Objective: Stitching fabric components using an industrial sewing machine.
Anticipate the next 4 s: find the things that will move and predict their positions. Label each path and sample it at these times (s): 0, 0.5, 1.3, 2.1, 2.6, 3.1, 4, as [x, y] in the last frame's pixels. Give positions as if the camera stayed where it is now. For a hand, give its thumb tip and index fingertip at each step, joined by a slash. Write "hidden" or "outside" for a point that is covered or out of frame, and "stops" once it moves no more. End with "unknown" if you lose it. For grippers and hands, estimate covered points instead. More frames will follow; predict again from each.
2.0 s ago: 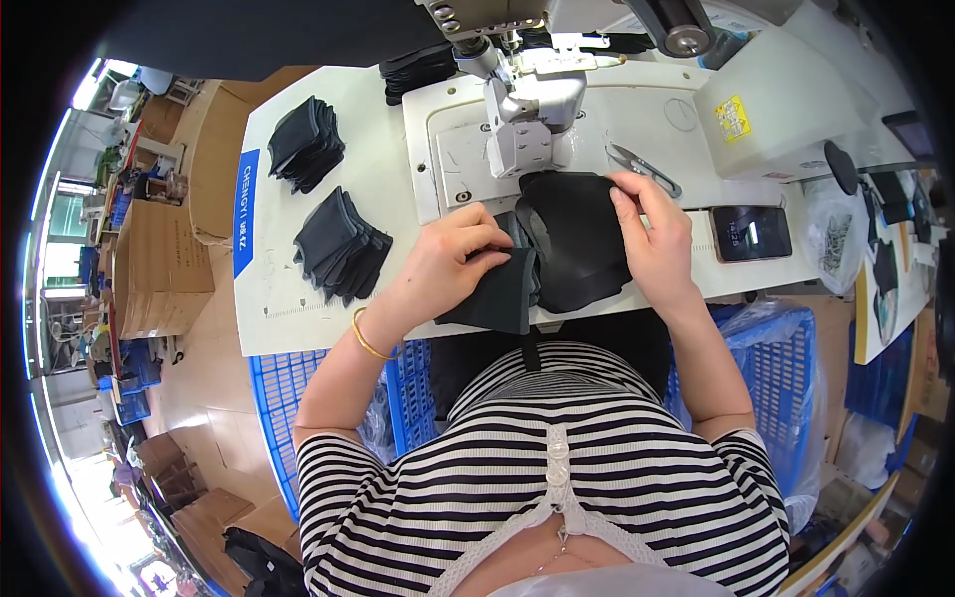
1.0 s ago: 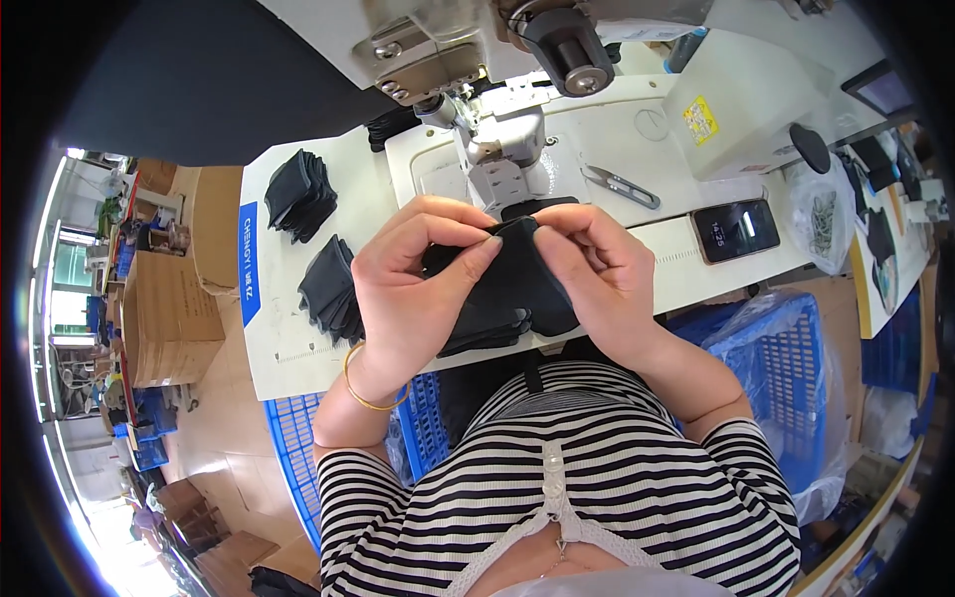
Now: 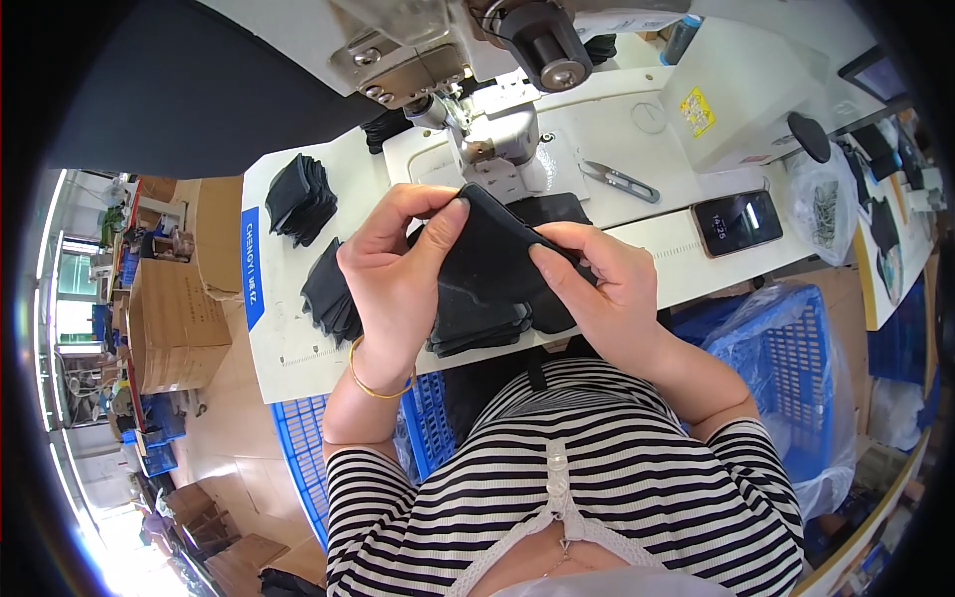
dark green fabric piece: [489, 254] [474, 246] [452, 206] [446, 201] [437, 179] [452, 159] [450, 148]
left hand: [461, 208]/[455, 198] [463, 189]/[460, 179] [446, 138]/[446, 132] [440, 130]/[435, 113] [421, 107]/[418, 79] [462, 177]/[433, 133] [463, 216]/[477, 172]
right hand: [538, 257]/[535, 234] [531, 245]/[521, 236] [513, 194]/[500, 197] [511, 205]/[495, 204] [497, 177]/[481, 177] [484, 174]/[474, 169] [505, 178]/[489, 191]

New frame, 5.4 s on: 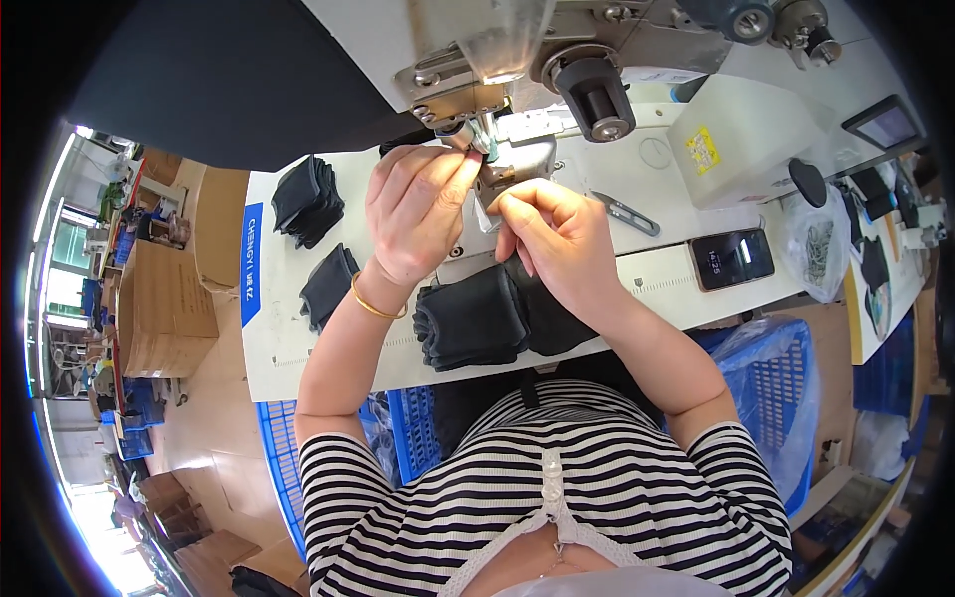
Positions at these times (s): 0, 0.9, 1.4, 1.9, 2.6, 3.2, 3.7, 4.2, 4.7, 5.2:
dark green fabric piece: [475, 155] [472, 148] [393, 177] [326, 293] stops
dark green fabric piece: [470, 312] [470, 312] [470, 312] [470, 312] [490, 328] [510, 304] [512, 305] [502, 294] [486, 251] [475, 218]
black leather-like panel: [552, 315] [552, 315] [552, 315] [552, 315] [548, 295] [573, 298] [570, 299] [579, 301] hidden hidden
left hand: [458, 185]/[474, 154] [461, 171]/[473, 156] [372, 203]/[376, 175] [471, 303]/[466, 270] [481, 307]/[490, 294] [507, 277]/[497, 264] [509, 272]/[512, 258] [487, 249]/[482, 238] [476, 201]/[474, 186] [470, 158]/[467, 153]
right hand: [507, 206]/[495, 220] [521, 233]/[514, 242] [560, 270]/[585, 229] [568, 259]/[584, 228] [576, 250]/[585, 237] [535, 286]/[536, 271] [536, 286]/[537, 271] [542, 294]/[543, 279] [540, 255]/[528, 253] [530, 214]/[516, 222]

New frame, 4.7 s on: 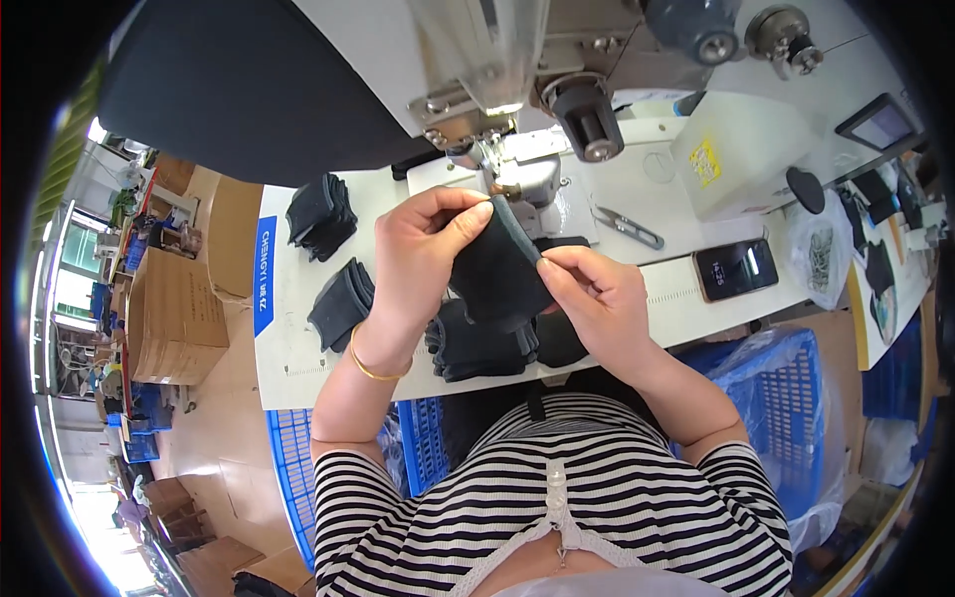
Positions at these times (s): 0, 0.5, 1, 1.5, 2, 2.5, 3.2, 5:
dark green fabric piece: [494, 264] [483, 233] [481, 232] [477, 231] [465, 205] [484, 205] [488, 190] [480, 166]
left hand: [484, 216]/[483, 201] [479, 175]/[475, 169] [467, 168]/[467, 155] [465, 169]/[464, 149] [444, 140]/[443, 116] [499, 230]/[476, 189] [490, 242]/[504, 215] [471, 184]/[476, 164]
right hand: [546, 267]/[535, 266] [536, 228]/[523, 236] [530, 226]/[518, 229] [533, 247]/[518, 247] [515, 212]/[502, 214] [521, 219]/[506, 215] [523, 225]/[514, 236] [498, 227]/[493, 249]

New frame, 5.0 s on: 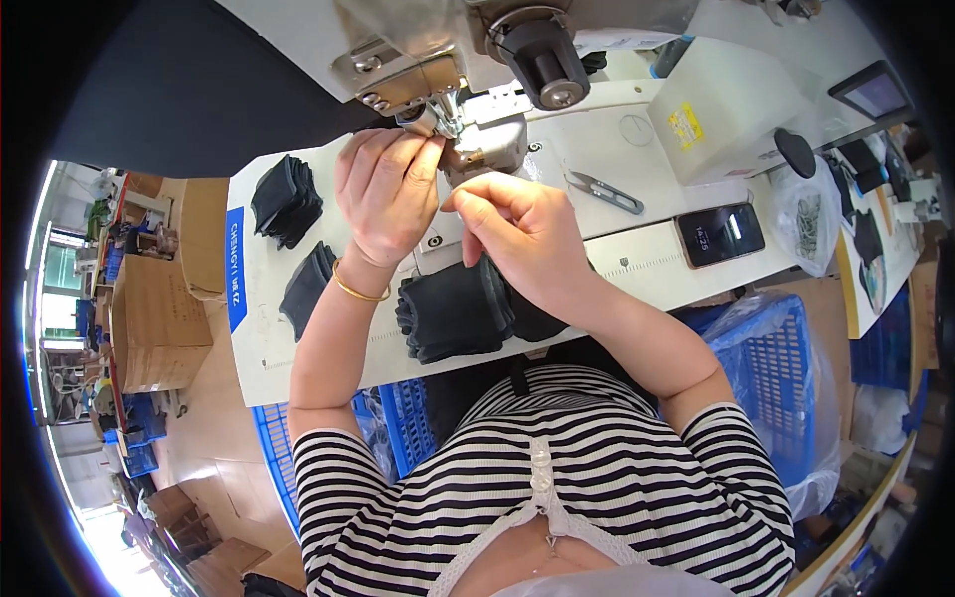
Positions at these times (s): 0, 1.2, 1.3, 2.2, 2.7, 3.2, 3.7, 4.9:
dark green fabric piece: [442, 137] [349, 180] [304, 242] [312, 300] [319, 313] [325, 304] [301, 326] hidden
stack of sewn dark fabric pieces: [309, 293] [309, 293] [309, 293] [323, 310] [304, 308] [305, 291] [297, 318] [339, 361]
left hand: [434, 157]/[437, 136] [339, 217]/[339, 180] [303, 271]/[300, 240] [318, 313]/[295, 317] [335, 316]/[285, 296] [341, 307]/[280, 287] [286, 319]/[302, 286] [354, 334]/[372, 291]
right hand: [463, 201]/[460, 224] [468, 286]/[459, 288] [471, 282]/[466, 282] [318, 288]/[344, 279] [338, 301]/[314, 265] [338, 290]/[306, 247] [326, 314]/[310, 258] [368, 341]/[354, 303]

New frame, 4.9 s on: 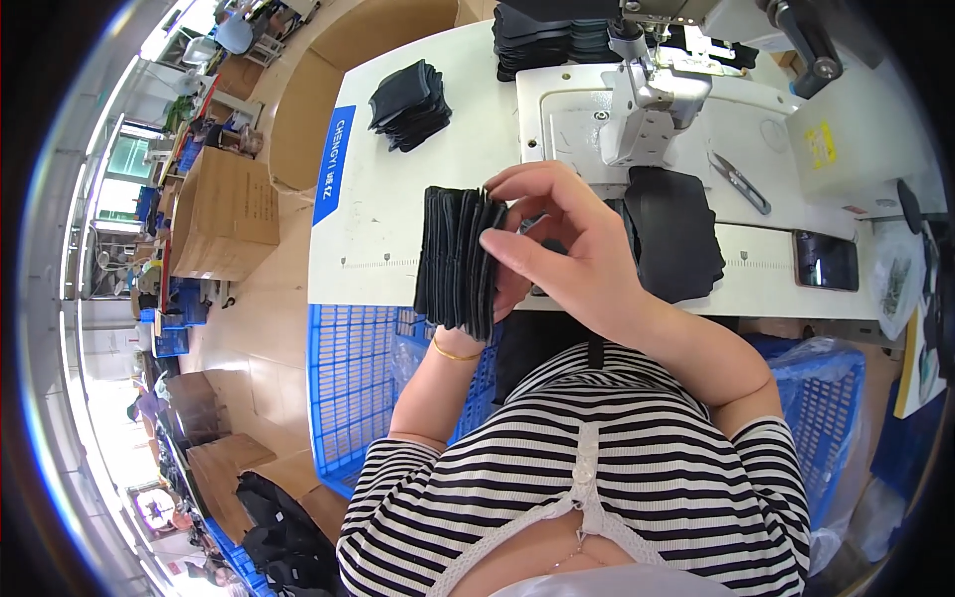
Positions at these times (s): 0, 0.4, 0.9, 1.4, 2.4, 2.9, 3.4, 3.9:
dark green fabric piece: [571, 251] [571, 251] [571, 251] [571, 251] [571, 251] [571, 251] [616, 252] [641, 233]
black leather-like panel: [671, 233] [671, 233] [671, 233] [671, 233] [671, 233] [671, 233] [669, 229] [694, 247]
stack of sewn dark fabric pieces: [460, 260] [493, 268] [502, 272] [411, 125] [397, 95] stops
left hand: [474, 240]/[501, 203] [435, 226]/[496, 203] [439, 235]/[504, 206] [356, 114]/[376, 97] [327, 88]/[296, 105] [595, 219]/[585, 197] [609, 214]/[613, 206] [645, 187]/[636, 175]
right hand: [502, 245]/[497, 200] [520, 240]/[524, 222] [515, 248]/[525, 236] [541, 225]/[550, 181] [704, 220]/[716, 205] [684, 250]/[711, 226] [701, 207]/[706, 192] [677, 207]/[675, 190]

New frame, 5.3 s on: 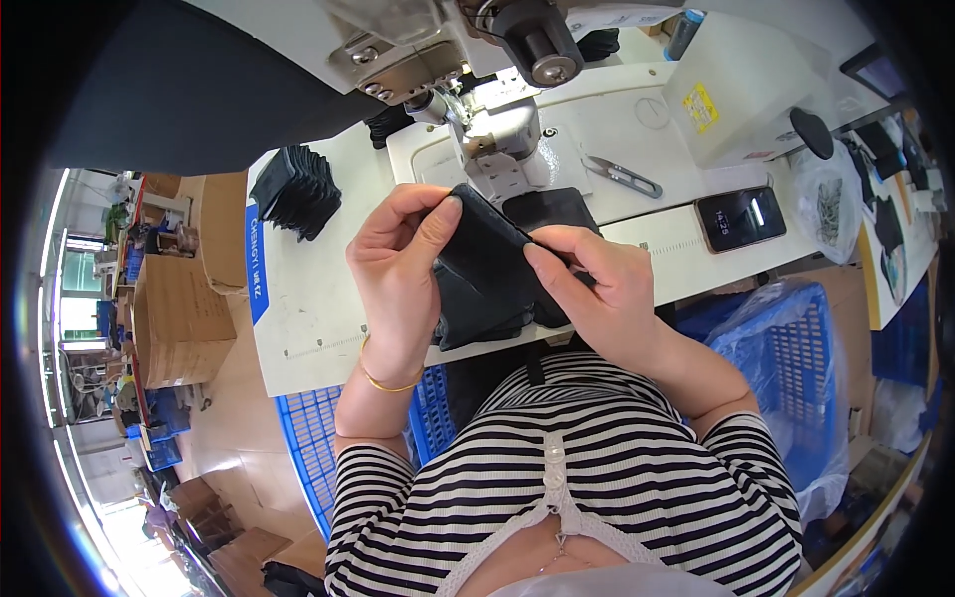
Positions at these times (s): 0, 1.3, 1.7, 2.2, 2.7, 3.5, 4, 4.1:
dark green fabric piece: [483, 260] [458, 196] [457, 195] [454, 191] [443, 174] [463, 159] [457, 142] [457, 143]
left hand: [455, 205]/[450, 195] [448, 133]/[447, 125] [443, 128]/[440, 113] [439, 130]/[435, 113] [412, 104]/[407, 80] [468, 185]/[450, 145] [469, 195]/[481, 166] [470, 204]/[483, 168]
right hand: [535, 261]/[530, 240] [513, 190]/[503, 200] [513, 185]/[499, 191] [519, 200]/[504, 209] [502, 176]/[488, 182] [496, 171]/[483, 167] [504, 172]/[490, 182] [504, 170]/[490, 185]

